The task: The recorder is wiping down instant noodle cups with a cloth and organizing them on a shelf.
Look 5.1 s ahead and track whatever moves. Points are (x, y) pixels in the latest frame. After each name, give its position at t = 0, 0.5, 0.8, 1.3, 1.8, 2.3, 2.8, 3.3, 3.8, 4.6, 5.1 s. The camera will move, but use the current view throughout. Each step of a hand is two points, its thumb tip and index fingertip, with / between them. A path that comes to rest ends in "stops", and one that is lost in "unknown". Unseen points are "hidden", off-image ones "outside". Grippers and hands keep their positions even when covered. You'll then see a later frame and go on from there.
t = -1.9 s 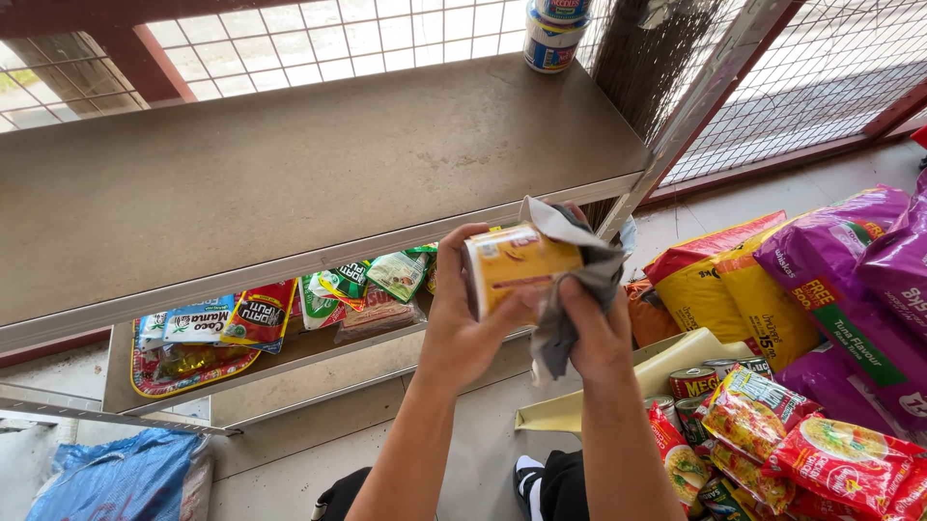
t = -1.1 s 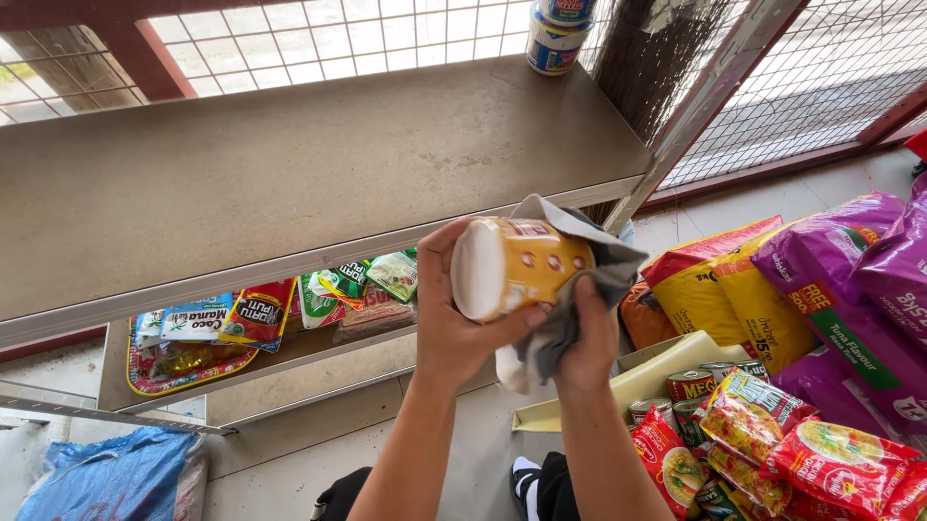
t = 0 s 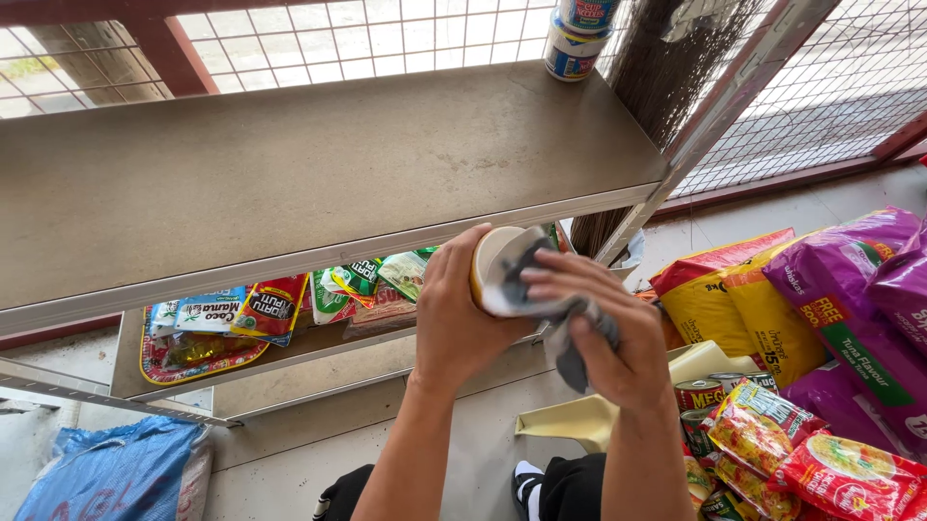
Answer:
yellow Spicy Bulalo noodle cup: (501, 271) (524, 286) (501, 314) (494, 287) (494, 261) (493, 301) (497, 293) (513, 301) (532, 303) (530, 262) (528, 286)
gray cloth: (558, 301) (610, 285) (568, 307) (557, 281) (543, 278) (558, 278) (554, 287) (582, 270) (604, 258) (608, 250) (599, 296)
left hand: (539, 307)/(487, 224) (557, 331)/(503, 244) (497, 314)/(489, 250) (497, 281)/(489, 248) (475, 257)/(476, 239) (493, 280)/(486, 249) (472, 259)/(475, 249) (522, 304)/(503, 255) (536, 308)/(517, 253) (565, 324)/(494, 238) (470, 267)/(494, 250)
right hand: (573, 313)/(539, 288) (655, 287)/(611, 275) (551, 353)/(551, 230) (528, 292)/(537, 252) (506, 288)/(548, 238) (528, 302)/(538, 249) (510, 302)/(546, 234) (560, 297)/(557, 261) (600, 258)/(586, 240) (598, 264)/(577, 242) (560, 316)/(573, 244)

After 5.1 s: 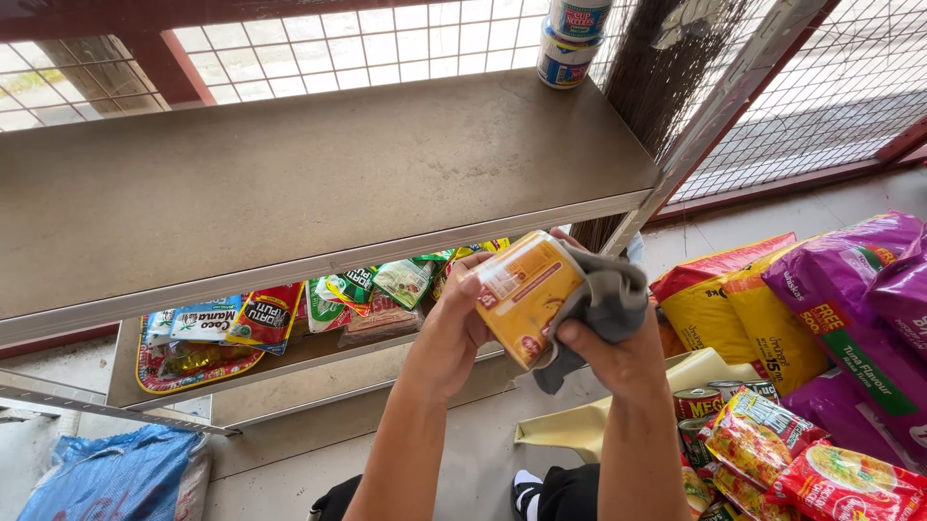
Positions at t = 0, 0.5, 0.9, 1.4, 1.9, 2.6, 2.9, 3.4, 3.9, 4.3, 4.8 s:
yellow Spicy Bulalo noodle cup: (527, 295) (522, 294) (509, 289) (487, 280) (531, 277) (570, 265) (640, 254) (729, 90) (674, 78) (655, 75) (667, 76)
gray cloth: (598, 305) (607, 294) (582, 304) (539, 312) (553, 297) (568, 352) (567, 363) (546, 349) (546, 357) (549, 361) (553, 366)
left hand: (469, 276)/(494, 259) (453, 264)/(513, 264) (472, 295)/(464, 236) (409, 260)/(452, 247) (430, 264)/(450, 237) (529, 313)/(428, 223) (564, 308)/(454, 211) (610, 160)/(541, 89) (594, 140)/(551, 103) (576, 134)/(541, 120) (609, 160)/(587, 143)
right hand: (559, 326)/(573, 254) (593, 320)/(600, 245) (562, 305)/(572, 281) (520, 350)/(522, 262) (508, 319)/(535, 244) (552, 349)/(546, 330) (531, 341)/(542, 340) (515, 336)/(524, 333) (518, 346)/(525, 338) stops

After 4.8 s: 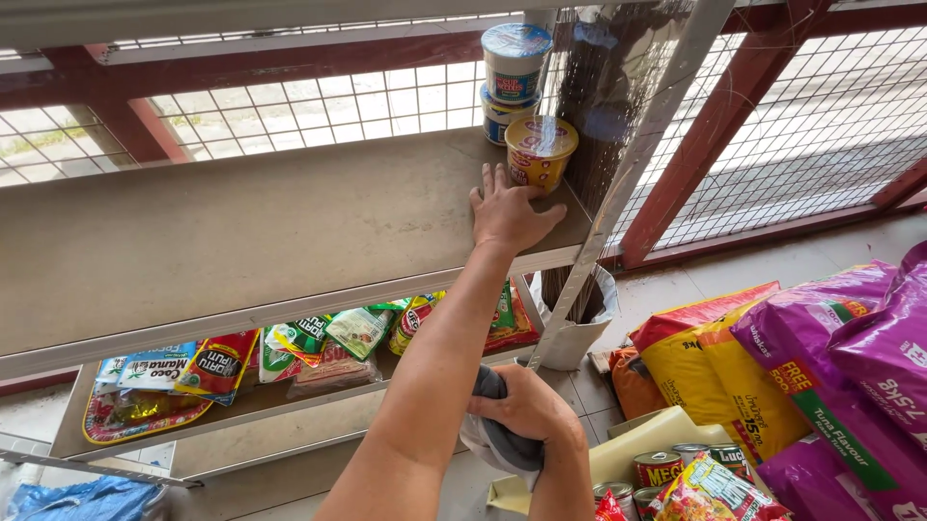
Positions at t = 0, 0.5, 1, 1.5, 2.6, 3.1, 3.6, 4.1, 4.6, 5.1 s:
yellow Spicy Bulalo noodle cup: (539, 152) (530, 146) (525, 237) stops
yellow and green Batchoy noodle cup: hidden hidden hidden hidden (579, 220) (562, 232) (531, 260) (398, 409) (417, 372) (412, 364)
gray cloth: (500, 427) (499, 427) (485, 443) (526, 449) (654, 217) (574, 206) (524, 229) (415, 381) (483, 374) (446, 383)
left hand: (562, 212)/(544, 195) (567, 215)/(547, 181) (543, 254)/(530, 232) (440, 442)/(438, 463) unknown
right hand: (464, 408)/(469, 392) (466, 408)/(469, 394) (455, 428)/(460, 411) (499, 436)/(512, 429) (648, 197)/(669, 186) (545, 217)/(573, 182) (518, 259)/(528, 205) (403, 441)/(392, 348) (483, 373)/(502, 331) (424, 420)/(459, 329)

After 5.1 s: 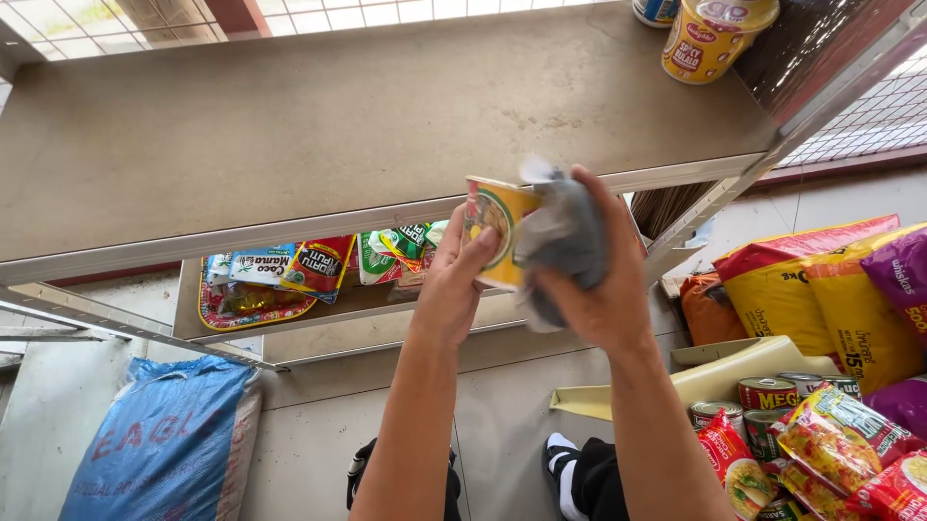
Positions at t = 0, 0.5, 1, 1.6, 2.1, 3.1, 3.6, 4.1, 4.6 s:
yellow and green Batchoy noodle cup: (504, 234) (533, 228) (536, 250) (527, 238) (533, 246) (540, 256) (520, 241) (526, 248) (539, 250)
gray cloth: (559, 243) (565, 258) (622, 237) (574, 267) (590, 260) (606, 269) (553, 281) (581, 263) (599, 255)
left hand: (484, 238)/(482, 197) (497, 221)/(519, 216) (510, 242)/(522, 226) (504, 237)/(523, 225) (489, 231)/(522, 217) (500, 231)/(536, 223) (481, 229)/(511, 210) (519, 246)/(525, 215) (508, 239)/(525, 213)
right hand: (529, 281)/(582, 184) (517, 301)/(599, 188) (584, 256)/(594, 241) (567, 258)/(601, 204) (559, 276)/(617, 190) (562, 283)/(613, 209) (531, 327)/(608, 197) (566, 293)/(630, 189) (560, 291)/(613, 203)

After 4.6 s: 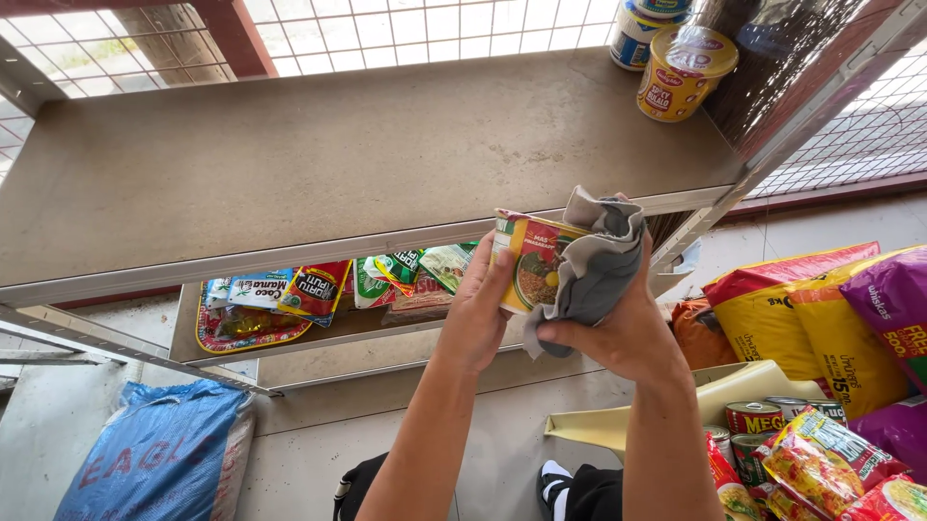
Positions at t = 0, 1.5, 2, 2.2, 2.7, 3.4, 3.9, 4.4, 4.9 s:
yellow and green Batchoy noodle cup: (537, 263) (543, 282) (538, 275) (549, 274) (545, 273) (559, 276) (568, 268) (560, 267) (559, 262)
gray cloth: (594, 268) (629, 268) (602, 283) (656, 251) (651, 248) (645, 265) (674, 262) (658, 273) (613, 287)
left hand: (507, 254)/(523, 227) (520, 259)/(539, 242) (514, 262)/(534, 234) (523, 260)/(538, 237) (529, 261)/(530, 231) (536, 259)/(547, 229) (539, 271)/(534, 222) (556, 284)/(541, 226) (535, 264)/(538, 226)
right hand: (557, 304)/(606, 218) (603, 273)/(615, 244) (562, 329)/(589, 264) (605, 267)/(644, 226) (627, 260)/(661, 220) (592, 298)/(632, 230) (613, 278)/(632, 244) (614, 285)/(647, 242) (571, 320)/(633, 222)

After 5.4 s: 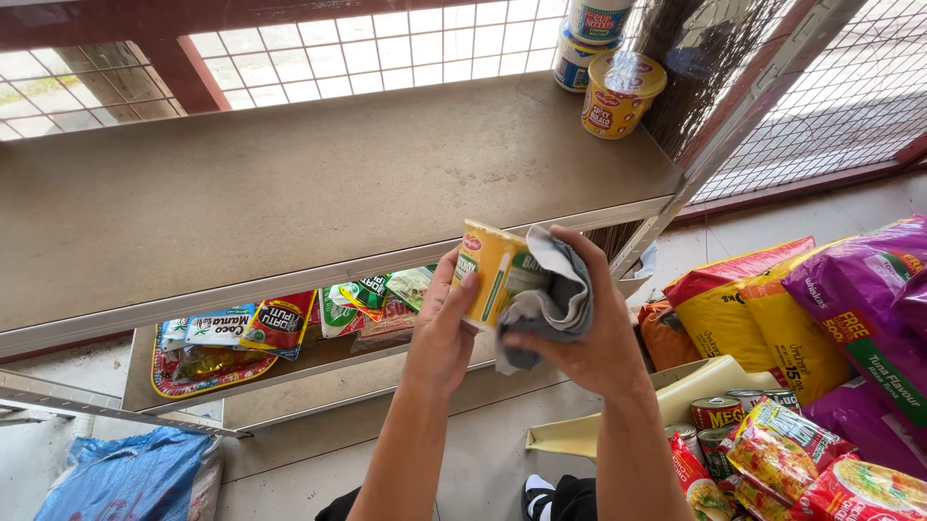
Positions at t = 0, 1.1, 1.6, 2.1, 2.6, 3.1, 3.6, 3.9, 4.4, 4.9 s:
yellow and green Batchoy noodle cup: (498, 276) (489, 282) (489, 281) (487, 288) (485, 285) (484, 276) (502, 283) (503, 286) (498, 278) (522, 269)
gray cloth: (547, 298) (554, 294) (541, 291) (541, 305) (525, 304) (527, 297) (560, 297) (589, 277) (565, 294) (617, 265)
left hand: (471, 276)/(480, 242) (465, 275)/(478, 242) (459, 273)/(474, 243) (463, 277)/(478, 251) (456, 277)/(469, 247) (436, 269)/(458, 239) (471, 284)/(469, 244) (484, 287)/(476, 245) (500, 298)/(492, 252) (470, 274)/(504, 258)
right hand: (508, 336)/(563, 237) (528, 303)/(557, 242) (525, 302)/(570, 236) (524, 306)/(567, 239) (492, 343)/(546, 232) (487, 350)/(542, 227) (509, 338)/(547, 256) (549, 284)/(576, 244) (534, 319)/(568, 237) (600, 267)/(637, 236)

